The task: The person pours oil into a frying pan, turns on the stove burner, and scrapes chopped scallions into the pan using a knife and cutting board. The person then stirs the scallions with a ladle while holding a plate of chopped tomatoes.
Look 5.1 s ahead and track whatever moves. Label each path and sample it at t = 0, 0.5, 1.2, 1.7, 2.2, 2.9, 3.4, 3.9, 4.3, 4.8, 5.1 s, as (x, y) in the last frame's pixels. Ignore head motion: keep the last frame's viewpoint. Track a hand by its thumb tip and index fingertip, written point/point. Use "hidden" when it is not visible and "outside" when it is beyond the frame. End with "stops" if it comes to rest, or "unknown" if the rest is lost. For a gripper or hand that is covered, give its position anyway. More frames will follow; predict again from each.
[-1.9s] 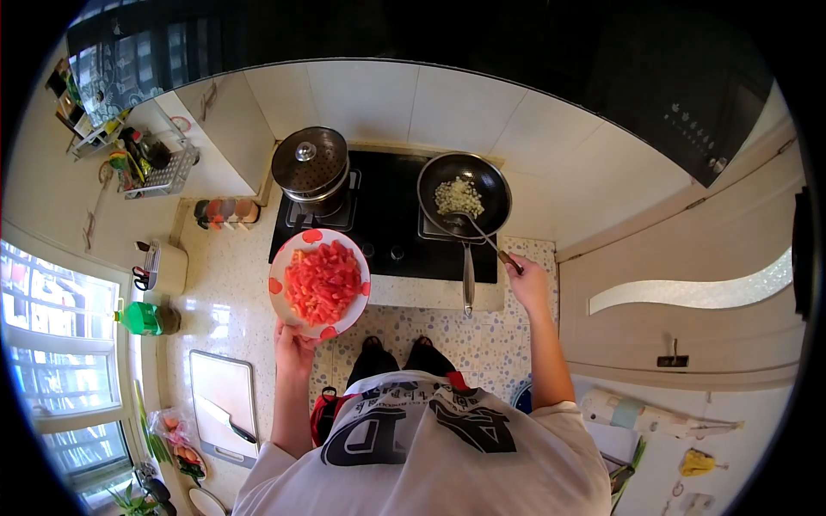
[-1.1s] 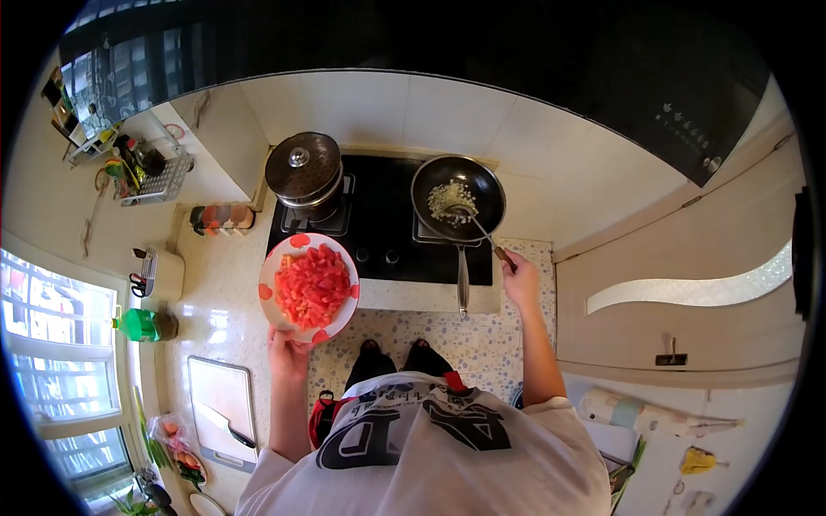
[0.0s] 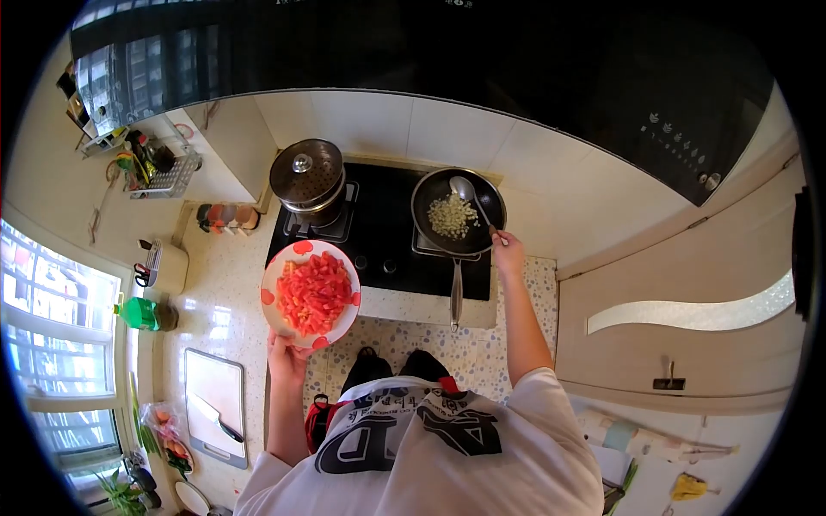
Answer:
red-dotted plate of chopped tomatoes: (311, 294) (310, 294) (321, 292) (321, 294) (324, 288) (325, 291) (327, 290) (329, 292) (325, 297) (312, 304) (315, 302)
metal ladle with wooden handle: (481, 210) (502, 230) (498, 239) (503, 253) (497, 260) (494, 268) (494, 268) (496, 270) (489, 266) (483, 227) (477, 239)
right hand: (495, 232)/(500, 229) (515, 256)/(516, 254) (513, 264)/(516, 256) (518, 288)/(522, 276) (510, 299)/(515, 285) (505, 305)/(510, 292) (505, 306)/(510, 294) (507, 308)/(512, 295) (506, 300)/(509, 287) (496, 257)/(500, 245) (491, 267)/(494, 254)

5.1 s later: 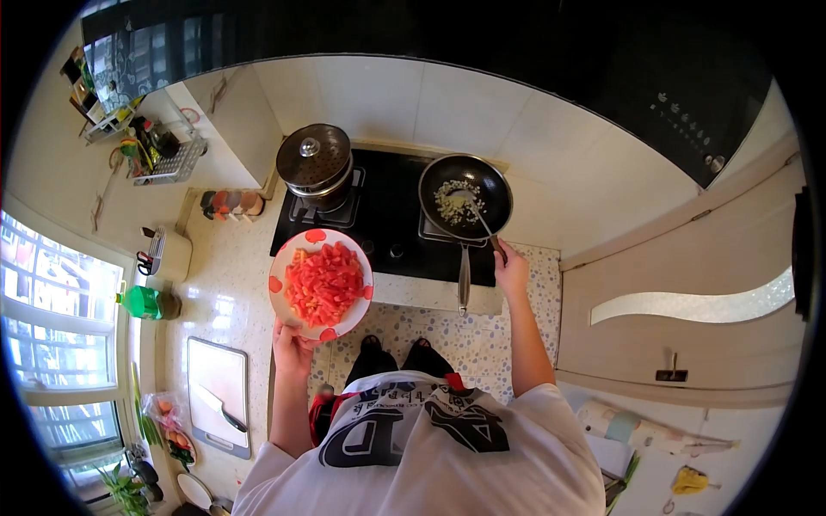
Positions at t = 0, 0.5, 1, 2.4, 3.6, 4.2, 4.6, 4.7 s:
red-dotted plate of chopped tomatoes: (321, 284) (327, 279) (324, 280) (325, 275) (324, 278) (306, 289) (286, 309) (279, 317)
metal ladle with wooden handle: (484, 223) (504, 231) (503, 228) (500, 219) (487, 235) stops
left hand: (296, 323)/(295, 302) (300, 321)/(300, 295) (299, 321)/(296, 296) (298, 313)/(298, 291) (299, 317)/(299, 292) (283, 330)/(283, 310) (268, 352)/(265, 329) (262, 356)/(257, 335)
right hand: (498, 251)/(501, 238) (519, 270)/(522, 256) (514, 261)/(520, 251) (517, 252)/(514, 253) (494, 271)/(503, 260) (448, 258)/(455, 248) (392, 261)/(392, 245) (392, 260)/(392, 244)

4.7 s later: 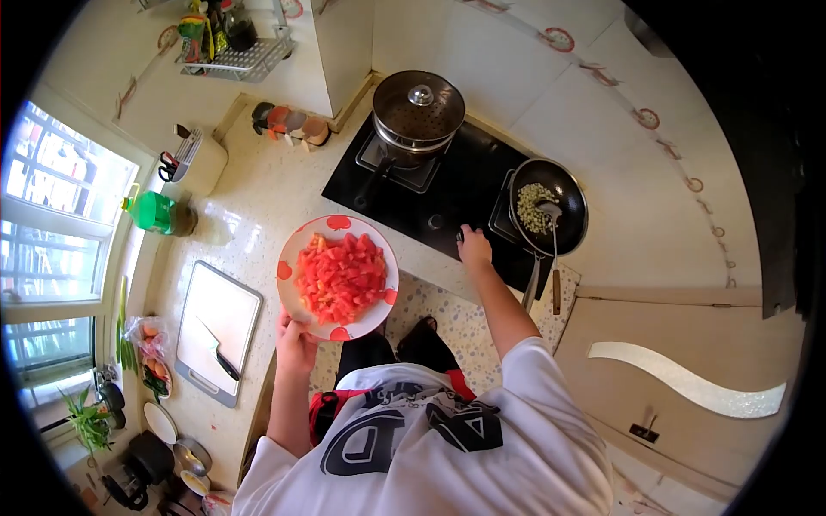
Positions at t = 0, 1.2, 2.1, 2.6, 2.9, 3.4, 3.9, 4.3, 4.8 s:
red-dotted plate of chopped tomatoes: (338, 277) (314, 275) (329, 267) (430, 269) (484, 297) (493, 287) (476, 267) (461, 263) (452, 258)
metal ladle with wooden handle: (555, 250) (555, 250) (555, 250) (557, 255) (554, 248) (571, 255) (580, 253) (566, 245) (564, 247)
left hand: (305, 320)/(304, 292) (286, 321)/(285, 293) (294, 309)/(293, 284) (382, 303)/(391, 278) (444, 336)/(451, 308) (451, 327)/(460, 302) (433, 299)/(445, 279) (418, 297)/(429, 276) (411, 297)/(421, 270)
right hand: (459, 242)/(463, 226) (460, 242)/(469, 228) (487, 269)/(499, 257) (553, 301)/(571, 295) (551, 295)/(570, 278) (584, 295)/(585, 287) (590, 287)/(583, 287) (579, 276)/(570, 274) (578, 286)/(569, 282)

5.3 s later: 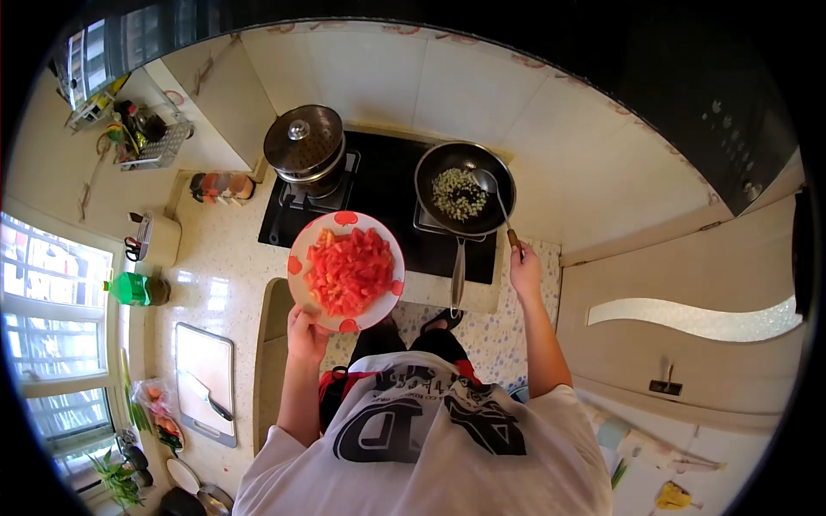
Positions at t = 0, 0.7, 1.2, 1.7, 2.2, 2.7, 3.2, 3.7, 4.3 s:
red-dotted plate of chopped tomatoes: (346, 271) (333, 269) (342, 263) (331, 264) (339, 255) stops
metal ladle with wooden handle: (503, 209) (477, 220) (512, 219) (489, 197) (501, 229) (497, 202) (474, 207) (474, 217) (482, 222)
left hand: (316, 313)/(321, 291) (305, 314)/(309, 290) (312, 306)/(317, 282) (303, 311)/(308, 285) (307, 298)/(313, 274) (308, 303)/(313, 281) (308, 302)/(312, 280) stops
right hand: (515, 245)/(518, 239) (501, 242)/(500, 249) (533, 247)/(529, 251) (507, 222)/(504, 228) (529, 256)/(529, 262) (514, 238)/(516, 222) (497, 241)/(497, 221) (505, 253)/(503, 231) (513, 258)/(509, 236)

